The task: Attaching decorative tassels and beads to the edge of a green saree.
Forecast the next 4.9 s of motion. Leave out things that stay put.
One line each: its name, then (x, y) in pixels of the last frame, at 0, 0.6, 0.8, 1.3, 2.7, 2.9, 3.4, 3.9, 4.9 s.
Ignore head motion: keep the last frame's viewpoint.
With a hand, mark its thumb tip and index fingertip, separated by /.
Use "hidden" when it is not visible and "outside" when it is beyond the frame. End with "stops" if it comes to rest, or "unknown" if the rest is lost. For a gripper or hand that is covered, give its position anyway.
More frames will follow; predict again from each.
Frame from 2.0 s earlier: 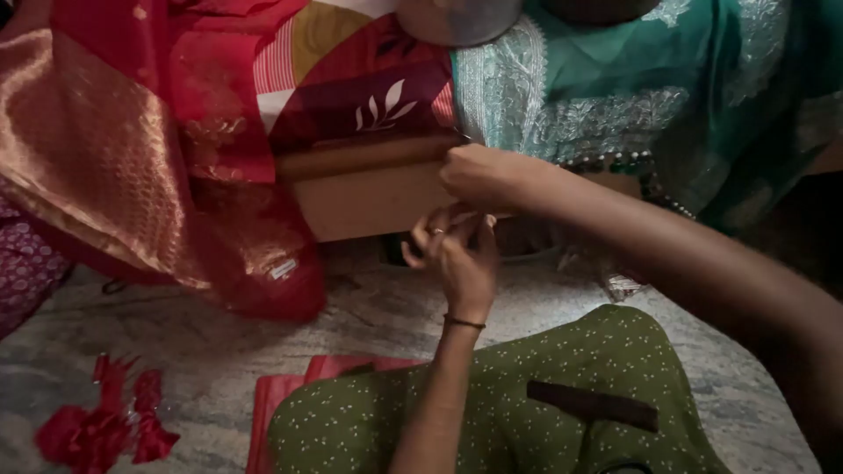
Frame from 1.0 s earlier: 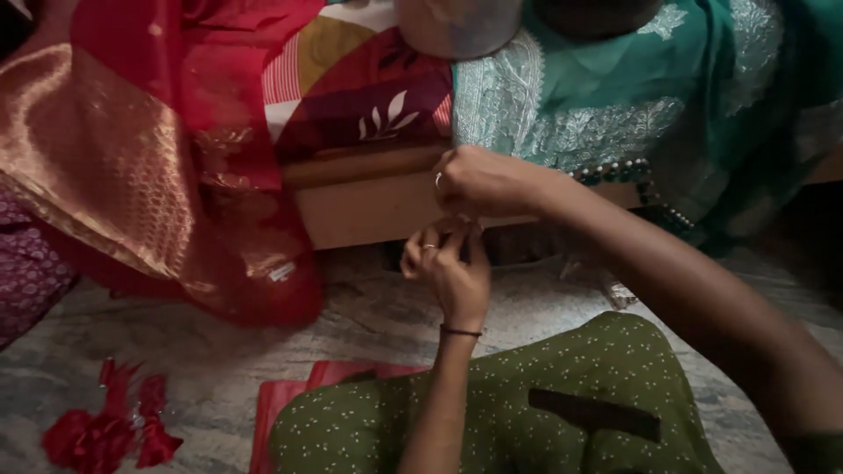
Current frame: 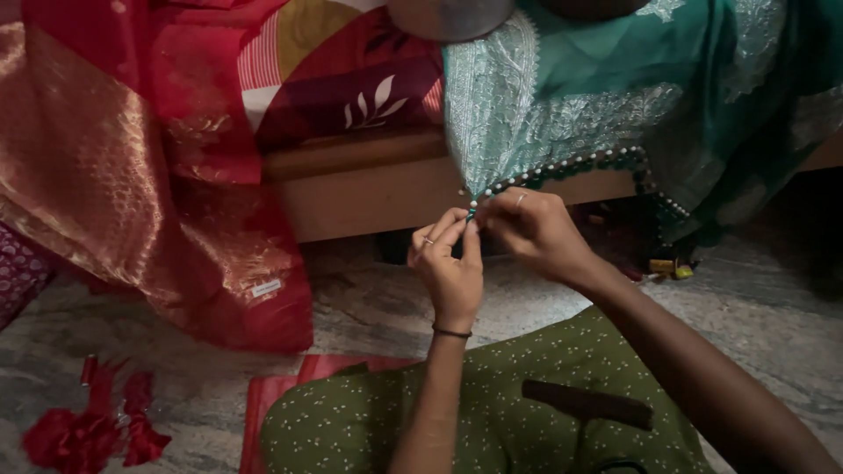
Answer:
left hand: (474, 226)/(469, 216) (477, 226)/(472, 218) (478, 230)/(483, 223) (469, 225)/(462, 224) (500, 226)/(490, 232) (496, 227)/(487, 230) (507, 230)/(498, 219) (484, 213)/(481, 214) (478, 207)/(477, 211)
right hand: (492, 224)/(482, 217) (497, 222)/(486, 215) (495, 224)/(482, 214) (463, 205)/(438, 199) (513, 220)/(514, 217) (518, 209)/(512, 208) (500, 208)/(494, 211) (504, 224)/(504, 221) (521, 221)/(523, 223)

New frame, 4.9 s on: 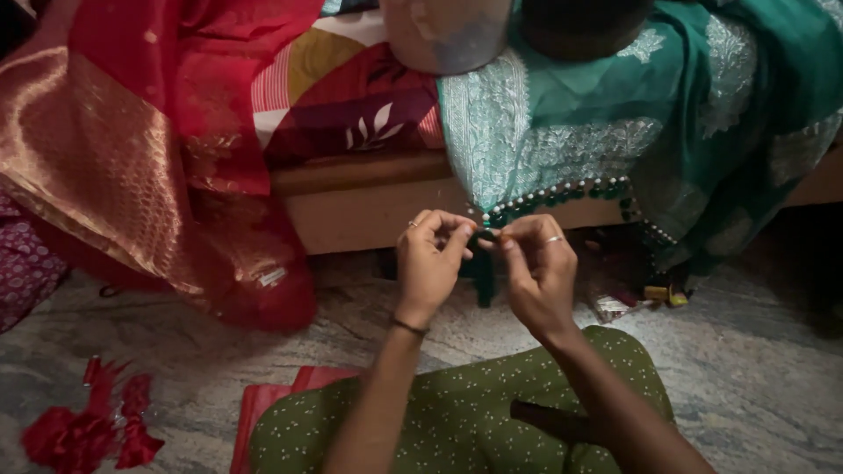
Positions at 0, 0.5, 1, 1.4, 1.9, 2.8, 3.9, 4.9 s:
green silk thread bundle: (482, 275) (492, 265) (484, 271) (482, 258) (482, 271) (480, 266) (478, 249) (507, 258)
left hand: (468, 223)/(468, 227) (494, 234)/(489, 226) (482, 220)/(479, 217) (473, 223)/(478, 224) (478, 225)/(479, 229) (478, 214)/(473, 212) (464, 226)/(460, 225) (503, 236)/(503, 225)
right hand: (507, 237)/(508, 239) (511, 227)/(509, 229) (514, 224)/(509, 216) (492, 235)/(493, 226) (494, 231)/(497, 224) (491, 218)/(486, 210) (506, 221)/(503, 220) (517, 225)/(515, 227)

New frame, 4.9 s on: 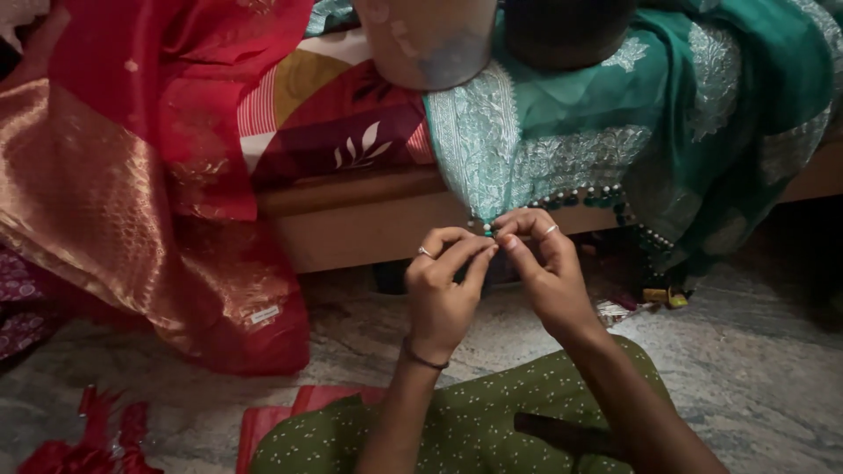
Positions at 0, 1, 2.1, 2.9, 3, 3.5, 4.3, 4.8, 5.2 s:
green silk thread bundle: (495, 271) (476, 274) (473, 274) (475, 276) (478, 277) (485, 276) (473, 277) (466, 273) (464, 265)
thin gold thread: hidden (468, 239) (468, 237) (452, 214) (437, 208) (468, 215) (422, 206) (437, 243) (415, 207)
left hand: (490, 249)/(488, 239) (457, 239)/(452, 240) (453, 237)/(452, 239) (459, 237)/(459, 237) (468, 240)/(470, 239) (477, 239)/(474, 232) (449, 239)/(450, 236) (448, 241)/(446, 237) (444, 234)/(446, 233)
right hand: (504, 237)/(502, 239) (495, 240)/(491, 239) (503, 233)/(495, 232) (493, 240)/(489, 242) (489, 246)/(488, 248) (499, 229)/(494, 222) (465, 236)/(464, 223) (470, 240)/(468, 231) (479, 239)/(474, 232)

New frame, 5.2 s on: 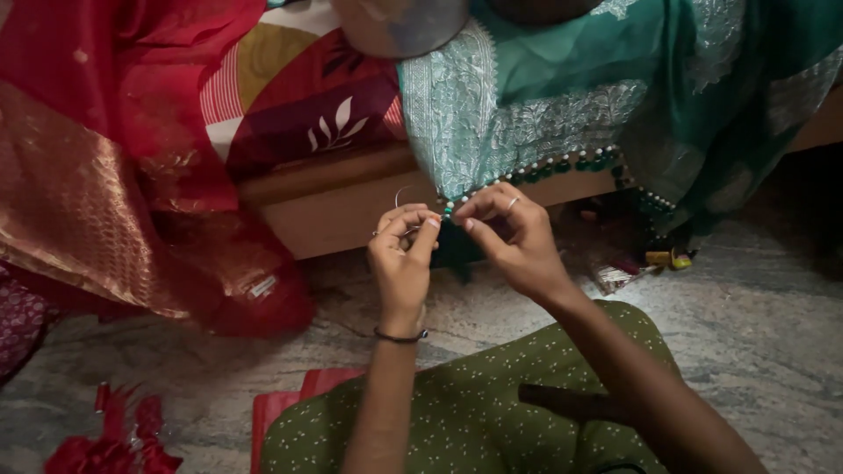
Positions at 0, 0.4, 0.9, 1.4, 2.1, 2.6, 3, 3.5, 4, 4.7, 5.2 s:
green saree with silver border: (580, 87) (580, 85) (578, 82) (581, 84) (584, 84) (581, 84) (583, 84) (586, 83) (580, 78) (599, 88) (601, 96)
green silk thread bundle: (456, 252) (465, 257) (472, 260) (466, 255) (470, 256) (472, 252) (475, 252) (459, 255) (454, 265) stops
large black-handled scissors: (616, 466) (616, 466) (616, 466) (616, 466) hidden hidden hidden hidden hidden outside (580, 448)
thin gold thread: (400, 194) (411, 191) (416, 207) (416, 193) (418, 201) (424, 186) (435, 244) (468, 240) (419, 191) (448, 216) (442, 220)
left hand: (434, 219)/(436, 219) (442, 216)/(446, 210) (440, 222)/(445, 217) (453, 221)/(456, 220) (454, 221)/(458, 221) (452, 216)/(446, 218) (446, 212)/(471, 211) (457, 196)/(469, 213) (420, 210)/(438, 198) (439, 229)/(443, 226) (430, 226)/(434, 226)
right hand: (469, 223)/(463, 217) (458, 217)/(464, 208) (464, 222)/(465, 218) (468, 217)/(470, 206) (476, 221)/(473, 210) (493, 216)/(491, 216) (495, 193)/(491, 194) (479, 202)/(480, 199) (474, 210)/(472, 209) (571, 472)/(577, 469) (611, 431)/(630, 460)

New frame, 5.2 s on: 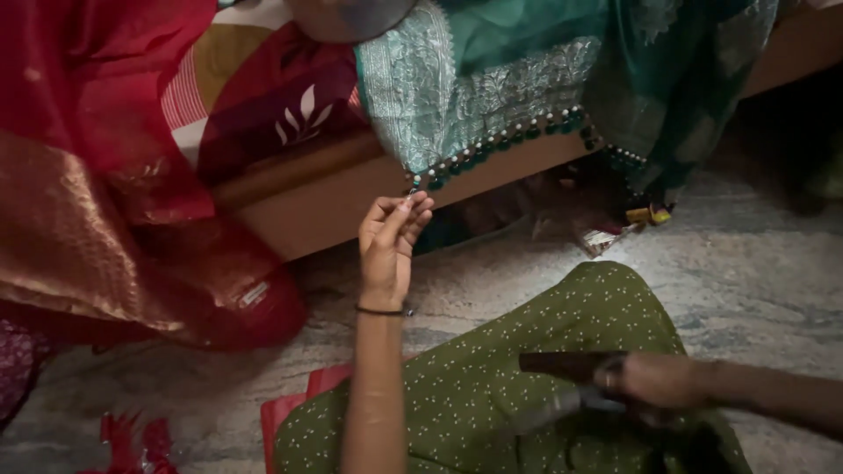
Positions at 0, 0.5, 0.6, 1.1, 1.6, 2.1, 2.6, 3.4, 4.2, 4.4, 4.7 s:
green silk thread bundle: (435, 232) (435, 232) (435, 232) (435, 232) (435, 232) (436, 227) (438, 238) (432, 241) (440, 244) (446, 273) (408, 246)
large black-handled scissors: (580, 400) (516, 274) (512, 273) (507, 268) (536, 269) (542, 253) (559, 210) (522, 199) (533, 198) (552, 201) (602, 398)
left hand: (402, 205)/(405, 205) (390, 210)/(392, 210) (390, 210)/(392, 211) (391, 207)/(392, 208) (420, 188)/(409, 174) (416, 182)/(426, 179) (434, 207)/(444, 206) (428, 213)/(435, 227) (434, 205)/(440, 209) (430, 208)/(433, 205) (403, 221)/(412, 213)
right hand: (605, 377)/(625, 402) (557, 318)/(565, 319) (550, 314)/(562, 321) (534, 313)/(548, 316) (569, 309)/(585, 313) (574, 292)/(589, 299) (584, 266)/(602, 240) (551, 251)/(586, 224) (560, 252)/(591, 228) (610, 235)/(606, 230) (635, 437)/(621, 404)

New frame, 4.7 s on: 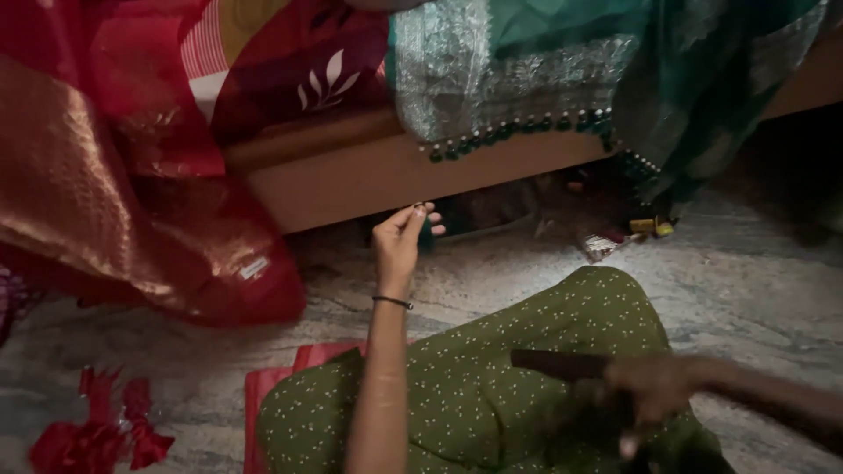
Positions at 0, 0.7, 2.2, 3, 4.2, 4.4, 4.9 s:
green saree with silver border: (580, 47) (580, 47) (580, 47) (563, 52) (575, 49) stops
green silk thread bundle: (428, 232) (421, 271) (415, 401) (422, 387) stops
left hand: (419, 208)/(428, 201) (397, 232)/(408, 228) (392, 212)/(382, 228) (410, 161)/(419, 159) (453, 167)/(453, 166) (450, 169)/(452, 168) (434, 164)/(444, 157)
right hand: (627, 453)/(614, 419) (462, 336)/(451, 338) (492, 445)/(475, 440) (686, 118)/(669, 105) (759, 99)/(741, 83) (748, 108)/(733, 89) (754, 107)/(739, 91)

